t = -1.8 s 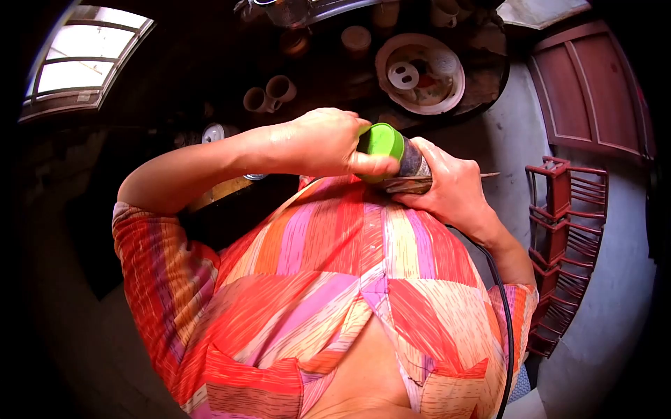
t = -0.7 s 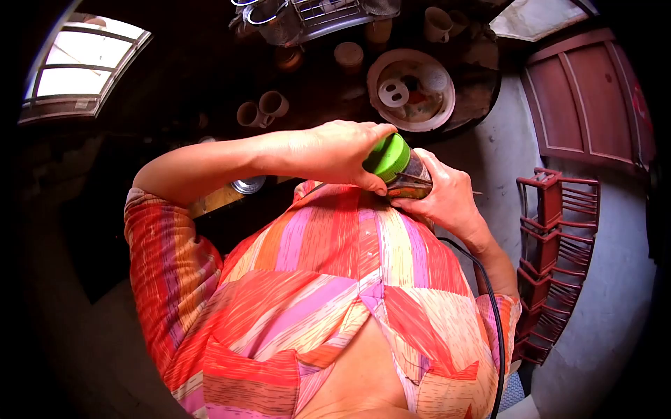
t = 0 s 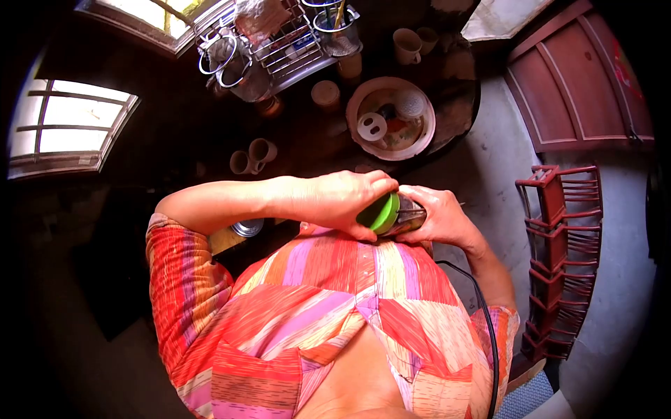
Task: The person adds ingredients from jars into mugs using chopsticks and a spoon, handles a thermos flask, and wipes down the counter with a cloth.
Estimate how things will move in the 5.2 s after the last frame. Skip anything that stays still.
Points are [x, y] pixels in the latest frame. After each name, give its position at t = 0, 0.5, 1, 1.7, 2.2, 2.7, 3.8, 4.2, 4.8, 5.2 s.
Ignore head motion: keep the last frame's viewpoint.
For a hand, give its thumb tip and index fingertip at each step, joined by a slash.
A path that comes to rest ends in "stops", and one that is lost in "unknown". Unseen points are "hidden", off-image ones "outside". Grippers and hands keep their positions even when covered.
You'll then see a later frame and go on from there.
jar with green lid: [393, 214] [430, 94] [400, 67] [376, 49] [376, 49] [376, 49] [376, 49] [376, 49] hidden hidden
pair of wooden chopsticks: [460, 165] [464, 133] [496, 189] [476, 174] [472, 184] [499, 167] [522, 162] [521, 164] [484, 128] [335, 143]
small jar with cream lid: [350, 66] [350, 66] [350, 66] [350, 66] [352, 55] [346, 115] [326, 138] stops
open glass jar of yellowish ingredient: hidden hidden hidden hidden hidden [355, 63] hidden hidden [364, 96] [286, 161]
left hand: [370, 236]/[396, 188] [430, 116]/[424, 78] [379, 49]/[375, 42] [372, 79]/[349, 71] [365, 59]/[348, 55] [354, 126]/[340, 99] [370, 70]/[349, 67] [367, 64]/[349, 59] [376, 112]/[351, 82] [303, 165]/[274, 153]
right hand: [402, 236]/[398, 190] [459, 158]/[470, 128] [491, 190]/[489, 186] [473, 177]/[472, 174] [469, 185]/[468, 182] [491, 158]/[487, 164] [526, 162]/[526, 157] [539, 166]/[531, 162] [527, 134]/[509, 128] [356, 124]/[349, 130]

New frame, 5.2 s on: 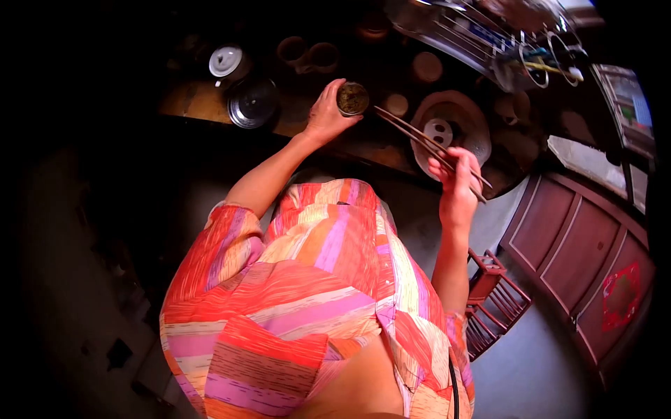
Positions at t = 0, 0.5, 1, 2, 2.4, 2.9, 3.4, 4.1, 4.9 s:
pair of wooden chopsticks: [430, 148] [342, 89] [334, 87] [336, 100] [342, 98] [367, 103] [369, 85] [352, 69] [356, 74]
open glass jar of yellowish ingredient: [351, 100] [327, 87] stops
left hand: [359, 115]/[344, 79] [335, 101]/[319, 73] [309, 113]/[301, 90] [292, 129]/[295, 113] [293, 126]/[295, 114] [291, 108]/[293, 103] [301, 74]/[302, 71] [318, 62]/[315, 60] [303, 55]/[305, 60]
right hand: [465, 158]/[451, 152] [345, 83]/[342, 85] [330, 80]/[332, 79] [337, 101]/[337, 101] [346, 97]/[344, 101] [393, 107]/[387, 109] [397, 90]/[391, 92] [374, 67]/[368, 71] [377, 69]/[372, 70]

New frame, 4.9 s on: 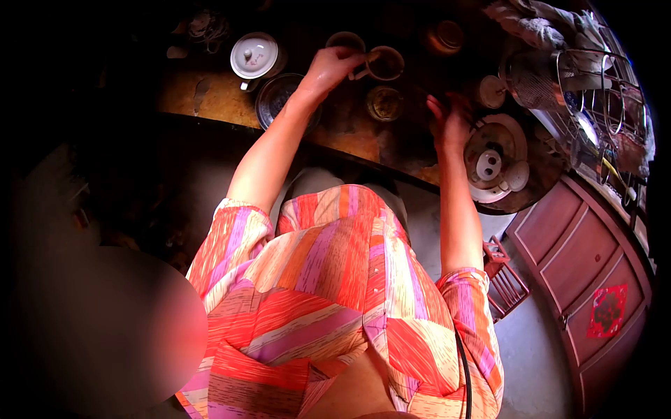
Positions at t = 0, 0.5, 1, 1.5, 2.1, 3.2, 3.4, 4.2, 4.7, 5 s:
pair of wooden chopsticks: [428, 92] [419, 86] [406, 67] [418, 86] [421, 96] [448, 108] [451, 133] [443, 146] [443, 146] [434, 139]
left hand: [365, 57]/[362, 60] [354, 54]/[353, 54] [335, 48]/[333, 45] [337, 51]/[335, 45] [333, 49]/[331, 45] [324, 49]/[327, 47] [321, 70]/[328, 68] [383, 103]/[382, 96] [367, 90]/[365, 84] [335, 55]/[332, 49]
right hand: [456, 95]/[448, 92] [459, 90]/[447, 88] [441, 68]/[427, 68] [424, 67]/[410, 71] [414, 75]/[406, 79] [483, 126]/[473, 122] [487, 149]/[477, 147] [476, 157]/[463, 156] [473, 155]/[460, 155] [463, 146]/[450, 147]

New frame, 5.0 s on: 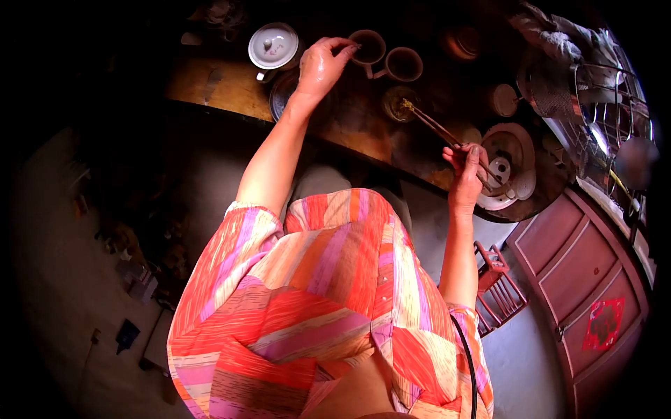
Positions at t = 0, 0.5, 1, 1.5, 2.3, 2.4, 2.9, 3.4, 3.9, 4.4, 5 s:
pair of wooden chopsticks: [449, 139] [448, 139] [449, 141] [452, 140] [450, 140] [449, 141] [451, 145] [451, 144] [428, 147] [430, 155] [431, 164]
left hand: [353, 48]/[350, 43] [375, 53]/[372, 46] [377, 50]/[377, 43] [394, 69]/[395, 61] [405, 107]/[400, 100] [404, 107]/[399, 100] [401, 104]/[397, 98] [393, 97]/[389, 91] [362, 51]/[365, 46] [361, 49]/[358, 44] [371, 48]/[355, 44]
right hand: [477, 148]/[464, 148] [474, 145]/[461, 146] [477, 149]/[463, 150] [482, 153]/[471, 151] [478, 159]/[471, 156] [478, 160]/[470, 157] [480, 158]/[469, 156] [480, 157]/[469, 155] [424, 148]/[426, 144] [427, 160]/[428, 155] [431, 171]/[434, 167]

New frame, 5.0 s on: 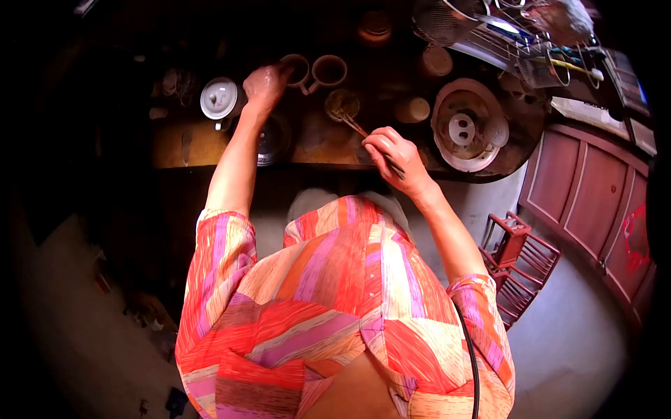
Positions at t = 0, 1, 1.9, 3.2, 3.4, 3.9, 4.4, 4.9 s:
pair of wooden chopsticks: [369, 141] [478, 178] [472, 172] [500, 208] [503, 212] [508, 201] [503, 184] [500, 197]
small jar with cream lid: [414, 110] [414, 110] [414, 110] [414, 110] [414, 110] [414, 110] [417, 114] [479, 64]
open glass jar of yellowish ingredient: [342, 105] [342, 105] hidden [482, 86] [476, 70] hidden hidden hidden
left hand: [294, 69]/[282, 72] [422, 128]/[431, 86] [379, 113]/[372, 74] [487, 101]/[487, 70] [488, 85]/[478, 54] [474, 79]/[475, 61] [424, 126]/[424, 92] [492, 76]/[480, 46]
right hand: [373, 148]/[373, 143] [495, 200]/[494, 198] [489, 195]/[488, 192] [506, 229]/[506, 228] [507, 233]/[508, 231] [513, 219]/[515, 218] [512, 202]/[512, 201] [508, 216]/[508, 215]

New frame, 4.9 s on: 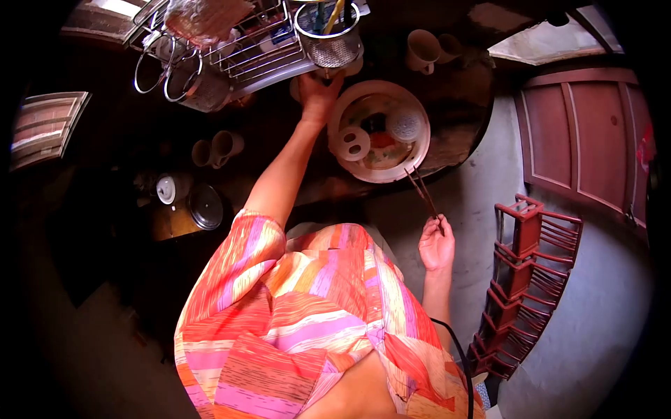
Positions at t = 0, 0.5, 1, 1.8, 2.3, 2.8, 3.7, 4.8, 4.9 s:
pair of wooden chopsticks: [426, 199] [430, 195] [413, 189] [224, 183] [55, 178] [153, 48] hidden hidden hidden
small jar with cream lid: [328, 71] [352, 55] [346, 60] [336, 68] [336, 68] [336, 68] [336, 68] hidden hidden
jar with white lid: [298, 90] [298, 90] [298, 90] [298, 90] [298, 90] [298, 90] [298, 90] [291, 214] [287, 221]
left hand: [342, 75]/[313, 54] [352, 62]/[334, 42] [317, 116]/[322, 115] [229, 213]/[232, 190] [53, 182]/[61, 166] [147, 41]/[150, 29] [285, 127]/[284, 114] [256, 243]/[258, 206] [251, 245]/[250, 217]
right hand: [445, 218]/[442, 217] [449, 216]/[446, 216] [434, 208]/[430, 208] [268, 178]/[258, 183] [207, 238]/[202, 225] [314, 222]/[308, 213] [331, 216]/[329, 210] [279, 184]/[258, 192] [272, 189]/[252, 193]

